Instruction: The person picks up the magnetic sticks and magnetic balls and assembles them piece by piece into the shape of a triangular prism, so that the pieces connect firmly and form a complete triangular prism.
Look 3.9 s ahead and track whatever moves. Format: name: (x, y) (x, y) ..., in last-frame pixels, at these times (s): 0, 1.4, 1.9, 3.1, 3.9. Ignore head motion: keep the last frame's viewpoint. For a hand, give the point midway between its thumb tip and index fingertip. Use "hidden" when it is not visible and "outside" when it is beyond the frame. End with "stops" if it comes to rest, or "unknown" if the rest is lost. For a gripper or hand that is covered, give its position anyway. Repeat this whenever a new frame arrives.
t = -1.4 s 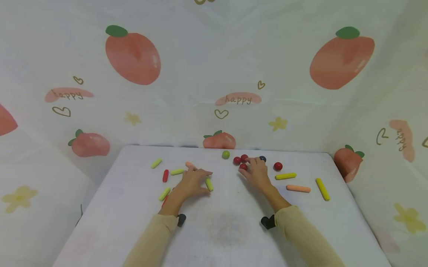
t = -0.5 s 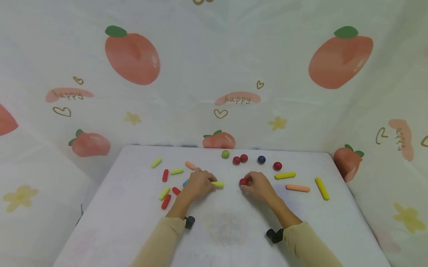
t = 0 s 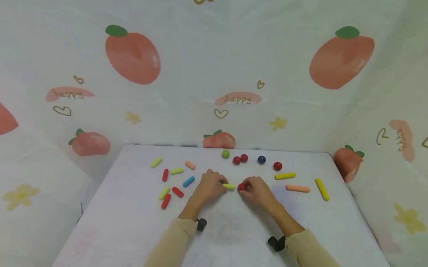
green magnetic ball: (225, 154) (225, 154) (221, 166) (222, 188) (222, 188)
left hand: (226, 188) (224, 155) (219, 167) (215, 186) (191, 179)

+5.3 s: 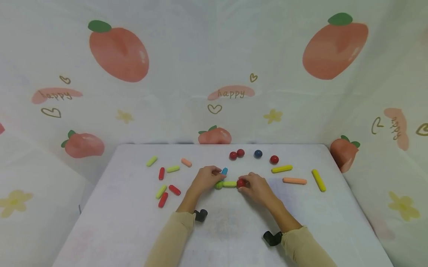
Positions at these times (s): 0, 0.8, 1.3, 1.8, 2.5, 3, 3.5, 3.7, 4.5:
short lime magnetic stick: (229, 184) (229, 184) (229, 184) (229, 184) (225, 181) (223, 174) stops
red magnetic ball: (241, 183) (240, 185) (240, 185) (240, 185) (233, 188) (220, 182) (213, 179) (217, 180) (217, 180)
green magnetic ball: (219, 185) (218, 184) (218, 183) (219, 183) (217, 174) (224, 165) (226, 164) stops
short blue magnetic stick: (224, 172) (223, 176) (223, 176) (223, 176) (227, 173) (231, 172) stops
red magnetic ball: (233, 155) (233, 156) (233, 160) (230, 167) (237, 172) (239, 178) stops
left hand: (222, 175) (220, 186) (220, 186) (220, 186) (217, 176) (221, 183) (209, 176) (193, 166) (192, 165)
right hand: (238, 186) (232, 158) (230, 161) (229, 168) (234, 172) (237, 181) stops

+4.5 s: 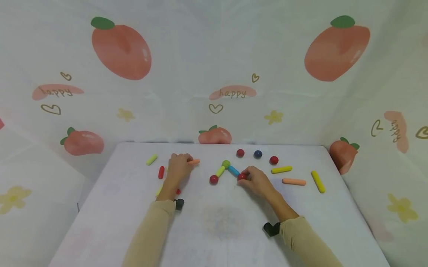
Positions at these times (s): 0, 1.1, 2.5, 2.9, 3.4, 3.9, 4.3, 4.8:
short peach magnetic stick: (193, 162) (231, 178) stops
short red magnetic stick: (178, 191) (178, 191) hidden (177, 188) (196, 174) (216, 172) stops
left hand: (192, 164) (227, 177) (186, 179) (176, 185) (197, 177) (217, 176) (219, 176) (218, 182)
right hand: (238, 180) (238, 179) (237, 181) (237, 181) (237, 181) (237, 181) (237, 181) (237, 163)

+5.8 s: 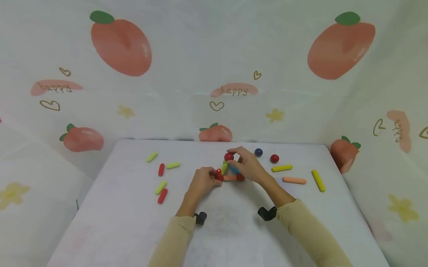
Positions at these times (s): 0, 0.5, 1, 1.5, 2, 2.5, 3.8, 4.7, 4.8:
short lime magnetic stick: (224, 168) (224, 168) (228, 170) stops
red magnetic ball: (219, 178) (219, 177) (218, 173) (225, 163) (228, 161) (224, 161) stops
green magnetic ball: (227, 162) (232, 165) (237, 167) (241, 176) (240, 177) stops
short blue magnetic stick: (234, 169) (235, 173) (236, 176) (230, 179) (227, 178) stops
red magnetic ball: (240, 177) (237, 182) (235, 187) (219, 180) (216, 177) stops
short peach magnetic stick: (230, 177) (228, 179) (226, 181) (223, 172) (222, 168) stops
short red magnetic stick: (219, 173) (218, 173) (217, 169) (226, 158) (230, 156) (225, 156) stops
red magnetic ball: (229, 156) (218, 166) (218, 162) (226, 152) (231, 150) (226, 150) stops
short lime magnetic stick: (173, 165) (173, 165) (173, 165) (173, 165) (173, 165) (180, 166) (215, 173) stops
left hand: (218, 180) (218, 180) (214, 174) (218, 183) (191, 162) (177, 164) (215, 177) stops
right hand: (226, 158) (217, 165) (233, 167) (237, 178) (235, 181) (234, 179) (233, 175) (251, 151) (248, 149)

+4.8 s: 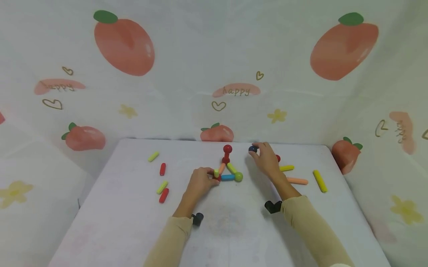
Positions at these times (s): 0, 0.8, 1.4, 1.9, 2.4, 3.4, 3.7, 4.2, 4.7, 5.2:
short lime magnetic stick: (231, 168) (232, 169) (232, 169) (226, 164) stops
red magnetic ball: (225, 160) (225, 160) (225, 161) (215, 165) (213, 166) (218, 171) stops
green magnetic ball: (238, 177) (239, 175) (239, 175) (236, 165) (233, 162) (227, 157) stops
short blue magnetic stick: (227, 177) (227, 177) (228, 178) (234, 170) (233, 168) (232, 163) stops
red magnetic ball: (217, 178) (218, 178) (219, 180) (226, 182) (230, 181) (239, 173) stops
short red magnetic stick: (227, 156) (227, 156) (226, 156) (215, 159) (213, 162) (218, 167) stops
red magnetic ball: (227, 149) (227, 149) (227, 150) (215, 153) (213, 155) (218, 161) stops
short lime magnetic stick: (216, 174) (216, 173) (218, 175) (227, 179) (230, 177) (240, 168) stops
dark blue magnetic ball: (253, 149) (216, 166) (217, 168) (228, 171) (231, 171) (242, 160) stops
long peach magnetic stick: (297, 180) (297, 180) (297, 180) (297, 180) (297, 180) (297, 180) (297, 180) (282, 180) (248, 145) (230, 157)
left hand: (216, 180) (216, 179) (217, 181) (210, 165) (212, 168) (217, 175) stops
right hand: (249, 149) (215, 167) (236, 175) (237, 174) (229, 184) (278, 172) (288, 178) (282, 181) (245, 149) (225, 158)

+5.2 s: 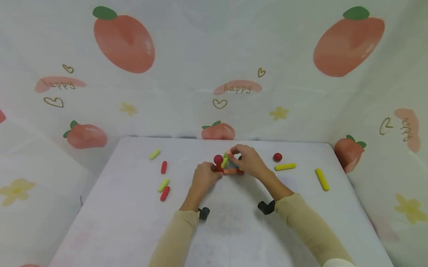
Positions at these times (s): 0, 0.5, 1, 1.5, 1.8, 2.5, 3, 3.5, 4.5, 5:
long peach magnetic stick: (231, 156) (231, 163) (231, 166) stops
short red magnetic stick: (164, 167) (164, 167) (164, 167) (164, 167) (164, 167) (164, 165) (170, 161) (221, 150) (231, 159) (231, 160)
left hand: (219, 173) (219, 174) (219, 173) (219, 173) (217, 172) (162, 165) (169, 163) (218, 153) (228, 159) (217, 171)
right hand: (227, 156) (228, 165) (228, 163) (238, 171) (238, 171) (238, 171) (238, 170) (238, 171) (238, 171) (237, 175)

